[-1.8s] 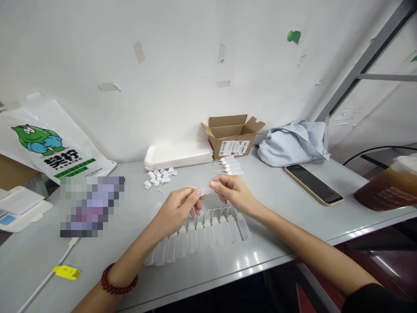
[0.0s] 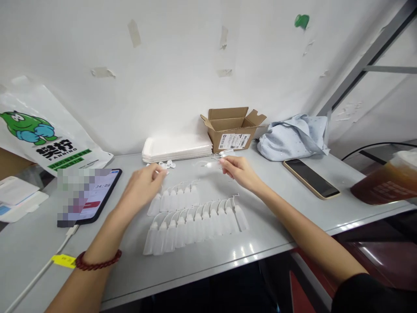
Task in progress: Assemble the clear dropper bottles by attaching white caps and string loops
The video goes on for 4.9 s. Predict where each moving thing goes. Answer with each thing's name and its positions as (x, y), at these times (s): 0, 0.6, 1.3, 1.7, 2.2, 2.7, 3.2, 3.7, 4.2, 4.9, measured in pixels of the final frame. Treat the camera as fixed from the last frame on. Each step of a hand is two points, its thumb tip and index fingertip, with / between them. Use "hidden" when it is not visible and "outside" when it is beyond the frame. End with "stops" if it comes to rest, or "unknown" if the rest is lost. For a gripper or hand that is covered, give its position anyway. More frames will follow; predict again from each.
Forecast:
clear dropper bottle: (217, 163) (232, 169) (234, 170) (234, 172) (237, 173) (237, 173) (237, 173) (237, 173) hidden hidden
clear dropper bottle: (240, 218) (240, 218) (240, 218) (240, 218) (242, 220) (232, 188) (209, 189) (205, 191) (208, 181) (210, 185)
small white cap: hidden hidden (149, 176) (154, 176) (179, 181) (193, 185) (197, 179) (201, 184) (198, 179) (201, 183)
left hand: (167, 172)/(165, 179) (150, 175)/(146, 177) (151, 178)/(149, 180) (154, 178)/(150, 174) (182, 181)/(182, 185) (194, 186)/(193, 188) (201, 180)/(203, 177) (203, 185)/(203, 183) (201, 182)/(198, 180) (201, 182)/(202, 185)
right hand: (220, 159)/(225, 173) (239, 168)/(236, 168) (241, 173)/(242, 169) (240, 173)/(246, 168) (238, 216)/(253, 217) (230, 187)/(237, 192) (207, 191)/(208, 191) (207, 195)/(203, 193) (208, 180)/(203, 181) (208, 175)/(207, 181)

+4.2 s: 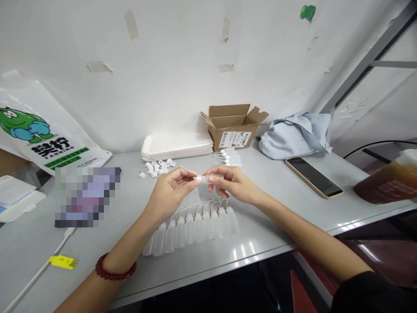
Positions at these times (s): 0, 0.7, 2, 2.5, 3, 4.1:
left hand: (202, 181)/(199, 178) (202, 180)/(203, 184) (201, 184)/(199, 175) (198, 178)/(198, 187) (199, 179)/(199, 192) (203, 184)/(200, 198)
right hand: (209, 178)/(204, 180) (209, 174)/(207, 180) (210, 175)/(209, 180) (212, 173)/(213, 180) stops

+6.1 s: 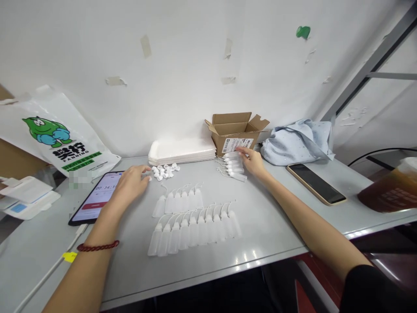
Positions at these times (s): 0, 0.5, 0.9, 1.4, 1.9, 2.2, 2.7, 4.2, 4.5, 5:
clear dropper bottle: (235, 224) (235, 224) (235, 224) (239, 212) (219, 184) (212, 188) (210, 182) (209, 186) stops
small white cap: hidden (152, 185) (165, 182) (184, 183) (200, 186) (200, 183) (200, 182) (202, 188) stops
left hand: (148, 175)/(150, 170) (152, 185)/(157, 186) (166, 182)/(168, 183) (188, 184)/(187, 185) (202, 188)/(202, 185) (202, 185)/(203, 181) (202, 185)/(203, 183) (206, 188)/(204, 199) (207, 191)/(206, 190) (209, 192)/(206, 189)
right hand: (240, 153)/(235, 150) (237, 205)/(246, 214) (237, 219)/(253, 225) (237, 211)/(252, 214) (214, 186)/(215, 188) (209, 193)/(206, 190) (211, 187)/(207, 179) (213, 179)/(213, 185) (213, 175)/(216, 188) (214, 175)/(215, 188)

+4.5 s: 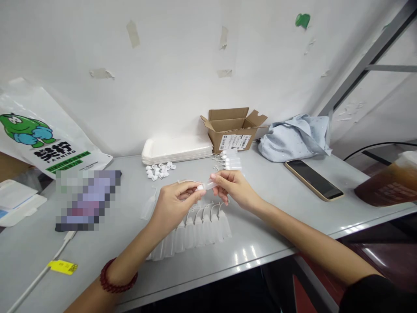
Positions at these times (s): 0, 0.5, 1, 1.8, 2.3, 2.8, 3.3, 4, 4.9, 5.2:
clear dropper bottle: (208, 185) (208, 186) (208, 188) (207, 184) (206, 183) (205, 187) (206, 189) (233, 152) stops
small white cap: (200, 187) (200, 188) (201, 189) (198, 187) (197, 186) (198, 188) (199, 190) (225, 152) stops
left hand: (204, 191)/(203, 190) (206, 192)/(203, 189) (206, 192)/(204, 194) (201, 190)/(202, 195) (201, 183)/(203, 202) (201, 187)/(197, 208) (203, 193)/(199, 206) (165, 174)/(171, 174) (169, 178)/(174, 179) (168, 179)/(173, 179)
right hand: (210, 174)/(213, 187) (211, 174)/(212, 187) (211, 175)/(213, 188) (211, 181)/(209, 184) (211, 183)/(207, 180) (210, 181)/(210, 190) (211, 180)/(217, 192) (235, 153)/(232, 149) (238, 154)/(235, 152) (228, 179)/(234, 185)

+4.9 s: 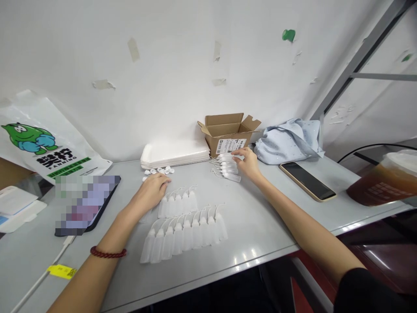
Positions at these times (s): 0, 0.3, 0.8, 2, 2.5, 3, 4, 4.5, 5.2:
clear dropper bottle: (222, 228) (222, 228) (221, 227) (214, 185) (207, 192) (202, 189) (203, 194) (206, 191) (205, 190)
small white cap: hidden hidden (180, 182) (196, 192) (198, 192) (193, 192) (194, 194) (196, 190) (195, 191)
left hand: (167, 182)/(172, 182) (167, 182)/(172, 182) (181, 183)/(183, 181) (199, 194)/(198, 192) (200, 193)/(199, 192) (196, 190)/(195, 197) (197, 193)/(195, 206) (198, 190)/(199, 192) (198, 186)/(198, 204)
right hand: (235, 158)/(231, 155) (224, 182)/(231, 187) (228, 228)/(243, 231) (207, 190)/(219, 195) (201, 195)/(207, 191) (208, 190)/(199, 186) (210, 195)/(201, 196) (207, 192)/(203, 190) (205, 194)/(204, 191)

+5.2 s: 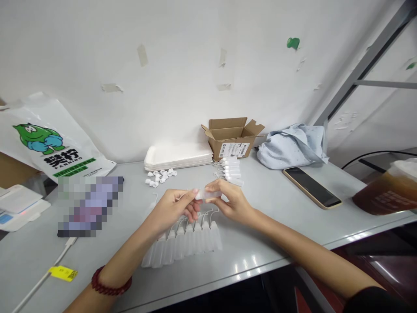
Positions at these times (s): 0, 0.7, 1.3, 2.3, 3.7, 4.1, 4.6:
clear dropper bottle: (208, 194) (211, 192) (212, 192) (208, 195) (230, 161) hidden hidden
small white cap: (198, 195) (199, 195) (202, 194) (201, 198) (224, 161) hidden hidden
small white cap: hidden hidden hidden hidden (156, 179) (169, 180) (188, 189)
left hand: (202, 190)/(201, 208) (204, 196)/(200, 206) (204, 195)/(200, 210) (205, 199)/(203, 211) (158, 179)/(156, 182) (172, 179)/(169, 180) (194, 189)/(190, 190)
right hand: (208, 198)/(207, 195) (208, 197)/(209, 194) (209, 193)/(209, 192) (209, 190)/(217, 193) (236, 167)/(233, 166) (232, 175)/(231, 177) (216, 235)/(237, 239)

